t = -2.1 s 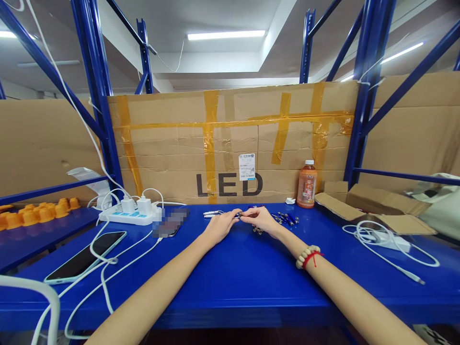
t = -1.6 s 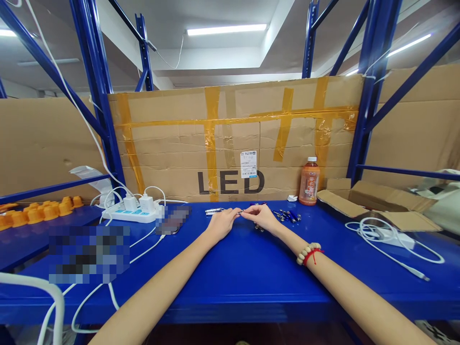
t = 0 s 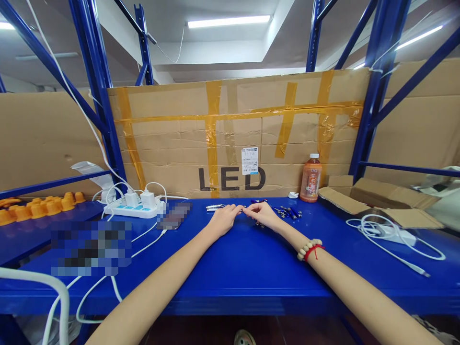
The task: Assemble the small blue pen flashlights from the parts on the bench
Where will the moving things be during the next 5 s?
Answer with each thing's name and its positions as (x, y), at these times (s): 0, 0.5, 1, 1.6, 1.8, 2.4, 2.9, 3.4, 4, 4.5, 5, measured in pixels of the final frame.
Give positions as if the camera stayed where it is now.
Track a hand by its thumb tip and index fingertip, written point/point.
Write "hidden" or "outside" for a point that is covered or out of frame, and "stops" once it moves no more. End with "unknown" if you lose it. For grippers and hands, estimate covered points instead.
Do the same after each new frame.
right hand: (243, 210)/(245, 217) (244, 208)/(241, 206) (248, 209)/(247, 215) (244, 213)/(248, 216) (243, 214)/(247, 217) (241, 210)/(246, 215) (243, 211)/(242, 207) (244, 214)/(246, 213) (242, 213)/(248, 215) (241, 211)/(244, 214) (243, 209)/(244, 213)

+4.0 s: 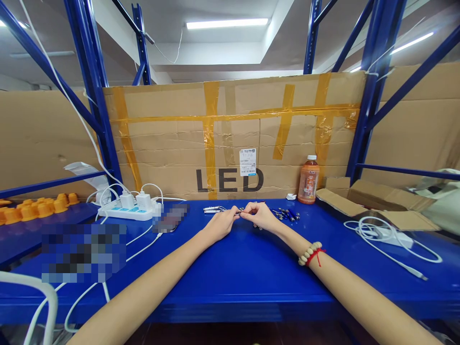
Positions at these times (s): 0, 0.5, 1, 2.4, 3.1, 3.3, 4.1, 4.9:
right hand: (239, 215)/(245, 217) (238, 213)/(241, 216) (240, 211)/(241, 215) (239, 215)/(238, 213) (239, 213)/(238, 211) (240, 212)/(238, 211) (241, 210)/(239, 207) (241, 213)/(242, 215)

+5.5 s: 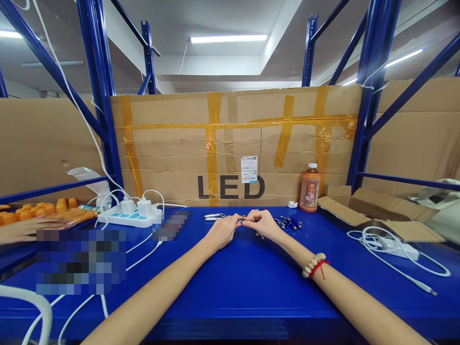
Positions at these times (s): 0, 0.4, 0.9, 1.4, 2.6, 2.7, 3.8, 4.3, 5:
right hand: (241, 222)/(245, 225) (242, 221)/(243, 223) (242, 223)/(246, 227) (243, 219)/(247, 228) (242, 221)/(243, 221) (242, 221)/(243, 222) (240, 222)/(242, 223) (254, 207)/(251, 206) (279, 217)/(273, 212)

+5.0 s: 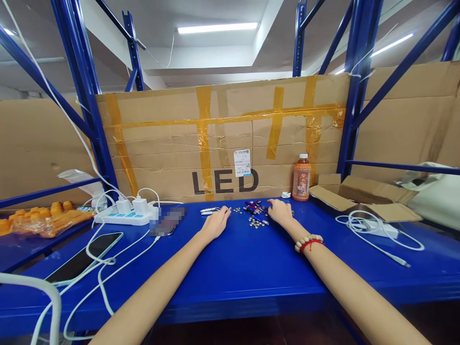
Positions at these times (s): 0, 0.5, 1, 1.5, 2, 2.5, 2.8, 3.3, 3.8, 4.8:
blue pen flashlight barrel: (228, 211) (219, 214) hidden hidden hidden hidden hidden hidden (223, 208) (226, 209)
blue flashlight cap section: hidden hidden hidden hidden hidden hidden hidden (262, 210) (251, 204) (236, 216)
left hand: (229, 211)/(229, 216) (215, 197)/(220, 213) unknown
right hand: (272, 207)/(267, 203) (268, 212)/(266, 212) (268, 206)/(266, 209) (284, 196)/(281, 192) (285, 202)/(287, 204) (270, 206)/(275, 205) (277, 209)/(278, 204) (261, 211)/(262, 211) (252, 203)/(251, 204) (235, 216)/(237, 220)

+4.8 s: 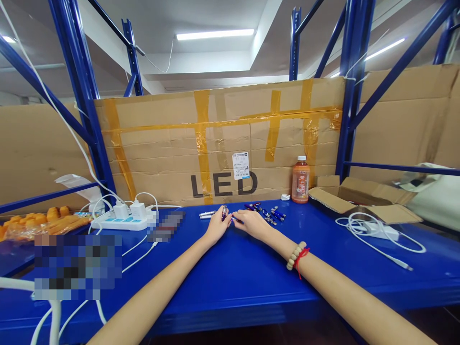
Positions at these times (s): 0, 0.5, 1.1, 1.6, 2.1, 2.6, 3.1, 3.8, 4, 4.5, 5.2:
blue pen flashlight barrel: (224, 213) (231, 214) (230, 209) (222, 221) (209, 221) (204, 221) stops
blue flashlight cap section: (235, 219) (238, 203) (235, 207) hidden hidden hidden hidden hidden hidden hidden hidden
blue pen flashlight barrel: hidden hidden hidden hidden hidden (256, 212) (235, 217) (231, 220) (230, 221) (235, 228) (233, 221)
small metal flashlight part: hidden hidden hidden hidden hidden hidden hidden hidden hidden (248, 219) (236, 218)
left hand: (233, 213)/(227, 217) (233, 213)/(235, 220) (231, 211)/(234, 215) (219, 219)/(220, 220) (212, 220)/(217, 215) (231, 225)/(233, 225) (239, 226)/(234, 225) (229, 225)/(231, 223) (231, 225)/(232, 225) (240, 228)/(233, 234) (238, 224)/(236, 220)
right hand: (234, 220)/(236, 224) (240, 206)/(235, 205) (237, 209)/(232, 206) (243, 213)/(237, 211) (261, 204)/(260, 205) (255, 210)/(258, 212) (233, 215)/(232, 215) (245, 227)/(248, 218) (249, 223)/(250, 220) (252, 222)/(247, 217) (235, 219)/(232, 212)

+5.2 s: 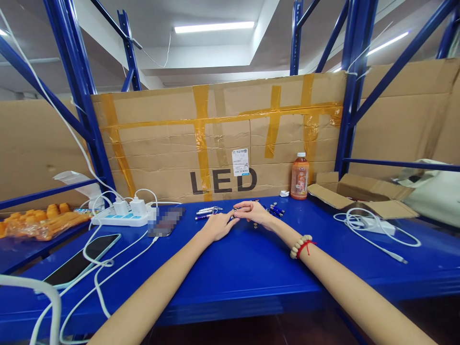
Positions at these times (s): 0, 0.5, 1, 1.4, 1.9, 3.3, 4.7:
right hand: (234, 214)/(232, 208) (238, 209)/(237, 202) (239, 209)/(238, 202) (235, 215)/(232, 207) (235, 214)/(232, 207) (236, 217)/(233, 216) (247, 218)/(247, 218)

